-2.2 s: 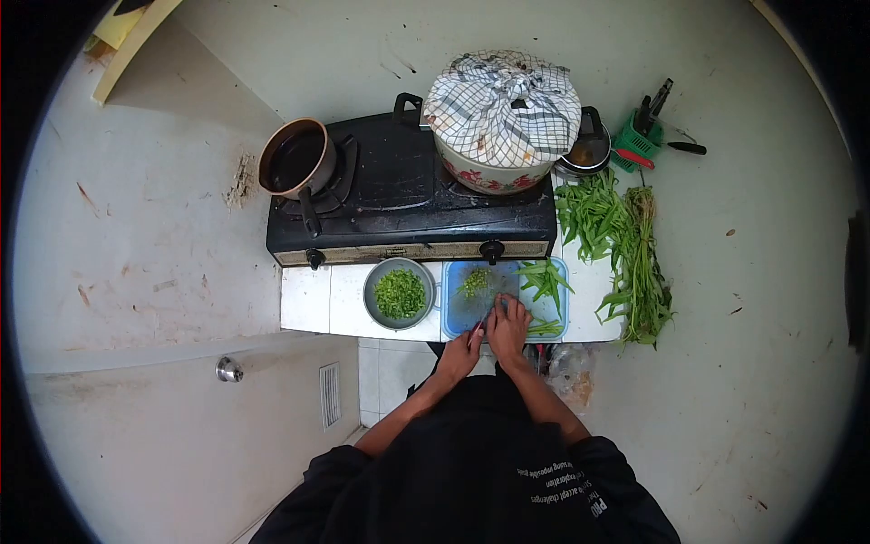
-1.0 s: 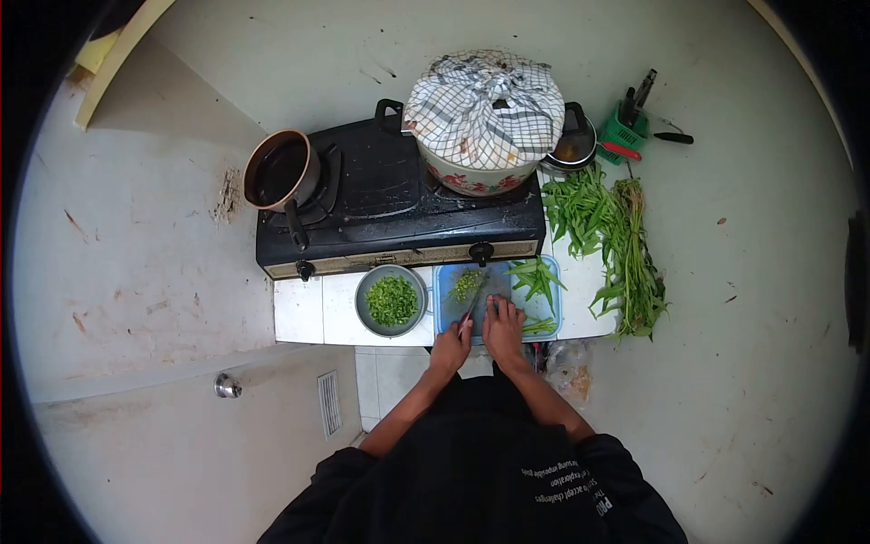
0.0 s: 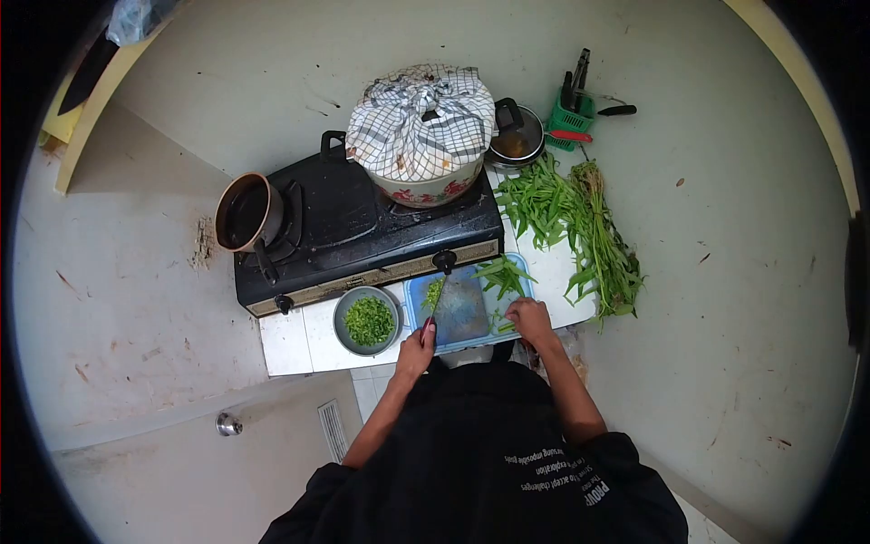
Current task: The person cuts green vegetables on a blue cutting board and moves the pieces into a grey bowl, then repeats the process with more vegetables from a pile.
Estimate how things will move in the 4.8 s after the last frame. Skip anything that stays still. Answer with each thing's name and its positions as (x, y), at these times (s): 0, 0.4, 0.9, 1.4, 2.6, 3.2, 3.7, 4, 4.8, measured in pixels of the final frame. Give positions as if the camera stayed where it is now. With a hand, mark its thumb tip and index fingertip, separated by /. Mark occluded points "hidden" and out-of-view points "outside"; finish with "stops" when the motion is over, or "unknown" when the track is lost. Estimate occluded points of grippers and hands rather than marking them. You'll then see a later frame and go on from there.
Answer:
kitchen knife with red handle: (435, 305) (437, 307) (431, 313) (427, 317) (439, 319) (434, 323) stops
green vegetable stem: (506, 322) (512, 307) (501, 283) (465, 309) (459, 308) (456, 308) stops
left hand: (432, 326)/(427, 341) (433, 326)/(428, 342) (430, 329)/(425, 346) (424, 334)/(421, 350) (433, 343)/(425, 355) stops
right hand: (509, 318)/(509, 309) (513, 287)/(512, 287) (501, 282)/(501, 276) (468, 316)/(468, 293) (467, 318)/(461, 287) (473, 320)/(459, 305) (458, 313)/(459, 304) stops

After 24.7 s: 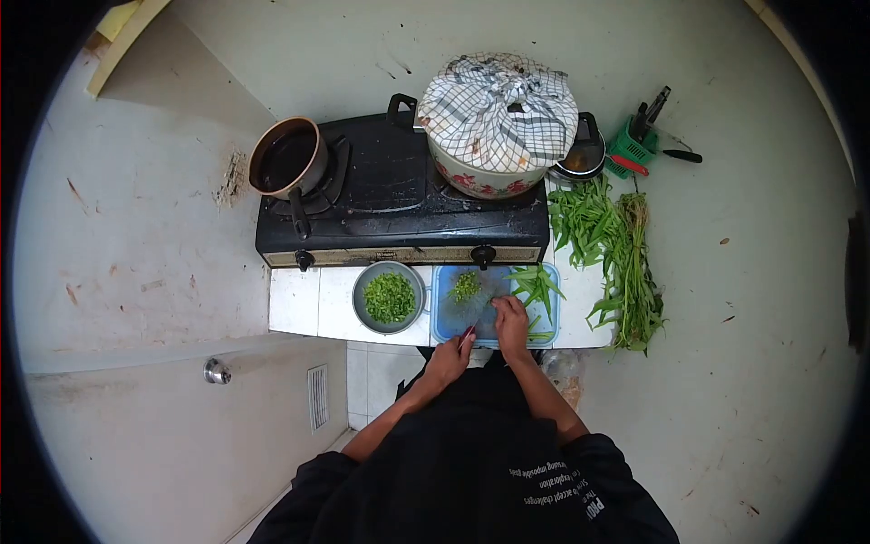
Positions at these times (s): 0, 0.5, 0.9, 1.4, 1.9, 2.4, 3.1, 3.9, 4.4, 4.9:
right hand: (501, 308)/(496, 301) (500, 314)/(494, 305) (497, 309)/(493, 302) (498, 307)/(493, 301) (496, 307)/(493, 302) (497, 308)/(494, 302) (499, 314)/(494, 303) (491, 317)/(494, 305) stops

